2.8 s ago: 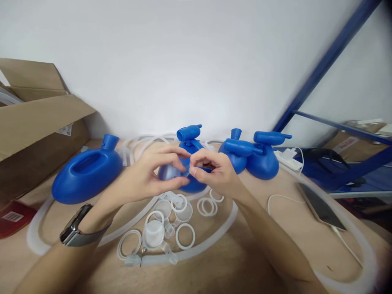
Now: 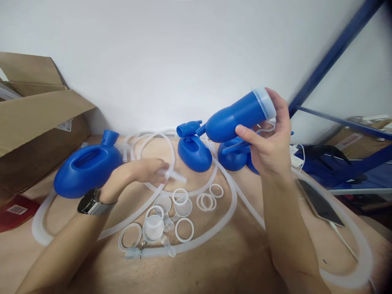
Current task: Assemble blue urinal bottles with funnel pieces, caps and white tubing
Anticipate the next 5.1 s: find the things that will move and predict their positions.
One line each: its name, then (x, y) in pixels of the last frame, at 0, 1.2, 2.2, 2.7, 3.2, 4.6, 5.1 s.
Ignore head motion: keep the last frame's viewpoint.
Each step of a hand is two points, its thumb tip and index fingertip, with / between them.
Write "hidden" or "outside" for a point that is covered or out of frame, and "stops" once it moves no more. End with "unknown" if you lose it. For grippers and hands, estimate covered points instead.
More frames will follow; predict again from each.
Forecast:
blue funnel piece with handle and clear cap: (238, 118) (187, 181) (186, 168) (184, 172) (183, 176) stops
white tube with cap connector and metal clamp: (171, 174) (92, 122) hidden (206, 247) stops
white plastic ring: (180, 196) (180, 196) (180, 196) (180, 196) (177, 199) (190, 163) (196, 155)
left hand: (167, 181)/(167, 175) (91, 120)/(100, 124) unknown
right hand: (233, 125)/(262, 86) (192, 187)/(180, 160) (198, 179)/(186, 156) (192, 181)/(185, 164) (183, 208)/(175, 193) (176, 177)/(177, 153) (181, 165)/(184, 149)

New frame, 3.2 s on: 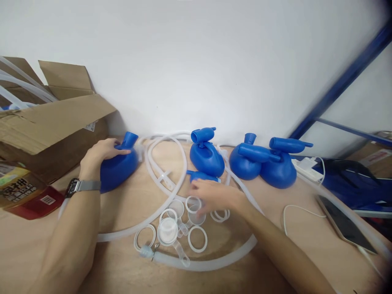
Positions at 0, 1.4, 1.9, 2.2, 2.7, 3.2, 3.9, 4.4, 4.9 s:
blue urinal bottle: (115, 167) (185, 187) (201, 172) (214, 172) (189, 179) (186, 166) (145, 157) (150, 167) (130, 164)
white plastic ring: (193, 204) (215, 171) (217, 163) (222, 174) hidden hidden (188, 132) (196, 148) (175, 138)
left hand: (133, 149)/(122, 145) (184, 193)/(189, 165) (180, 159)/(182, 151) (180, 167)/(184, 156) (175, 185)/(186, 174) (180, 181)/(188, 168) (150, 137)/(137, 127) (156, 152)/(150, 140) (144, 143)/(136, 133)
right hand: (196, 215)/(188, 198) (197, 183)/(197, 159) (200, 171)/(202, 155) (220, 164)/(195, 159) (194, 235)/(179, 209) (208, 202)/(187, 186) (191, 171)/(189, 174) (195, 217)/(189, 201) (177, 196)/(168, 183)

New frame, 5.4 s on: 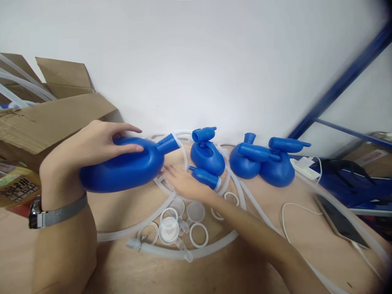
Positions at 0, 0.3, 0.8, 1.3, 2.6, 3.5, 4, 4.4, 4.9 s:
blue urinal bottle: (124, 166) (115, 164) (123, 170) (136, 172) (161, 159) (162, 136) (152, 135) (147, 139) (146, 136)
white tube with cap connector and metal clamp: (164, 179) (161, 176) (193, 141) (205, 140) (225, 156) (247, 142) (239, 150) (239, 157) (252, 153)
white plastic ring: (176, 140) (167, 137) (185, 141) (195, 141) hidden hidden hidden hidden hidden
left hand: (146, 145)/(139, 134) (135, 143)/(131, 131) (143, 150)/(141, 135) (156, 152)/(152, 142) (172, 164)/(169, 149) (190, 168)/(199, 171) (174, 165)/(185, 162) (180, 175)/(179, 165) (175, 190)/(204, 168)
right hand: (171, 182)/(160, 175) (164, 175)/(159, 176) (201, 132)/(204, 136) (206, 134)/(209, 139) (203, 166)/(209, 134) (249, 138)/(229, 136) (266, 152)/(233, 114) (274, 146)/(229, 134) (270, 133)/(233, 133)

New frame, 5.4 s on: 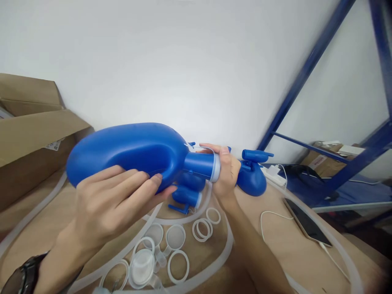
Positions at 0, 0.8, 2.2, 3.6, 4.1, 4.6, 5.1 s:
blue urinal bottle: (130, 157) hidden (136, 202) (136, 185) (131, 182) (127, 180) (129, 185)
white tube with cap connector and metal clamp: (216, 166) (192, 173) (196, 176) (186, 149) (186, 146) stops
right hand: (226, 146)/(199, 145) (176, 186)/(173, 164) (180, 203)/(179, 167) (170, 181)/(169, 172) (179, 176)/(171, 178) (175, 176)/(172, 175) (174, 179)/(167, 167)

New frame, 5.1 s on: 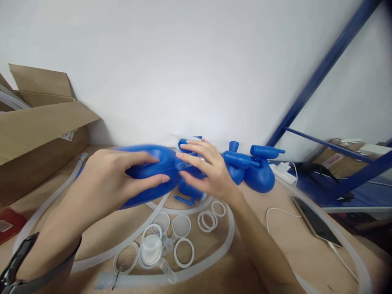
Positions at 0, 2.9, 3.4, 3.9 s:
blue urinal bottle: (140, 175) (79, 168) (87, 178) (94, 186)
white tube with cap connector and metal clamp: (191, 140) (175, 108) (175, 113) (175, 113)
left hand: (166, 174)/(157, 166) (96, 136)/(82, 139) unknown
right hand: (183, 171)/(176, 158) outside/(237, 282) (226, 272)/(205, 261) outside/(163, 263)

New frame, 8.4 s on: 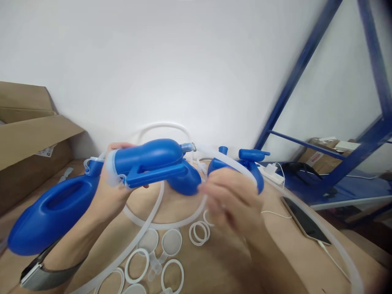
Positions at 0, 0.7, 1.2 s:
white tube with cap connector and metal clamp: (230, 162) (227, 174) (232, 169)
right hand: (204, 185)/(193, 181) (200, 169)/(191, 175) (196, 166)/(188, 178)

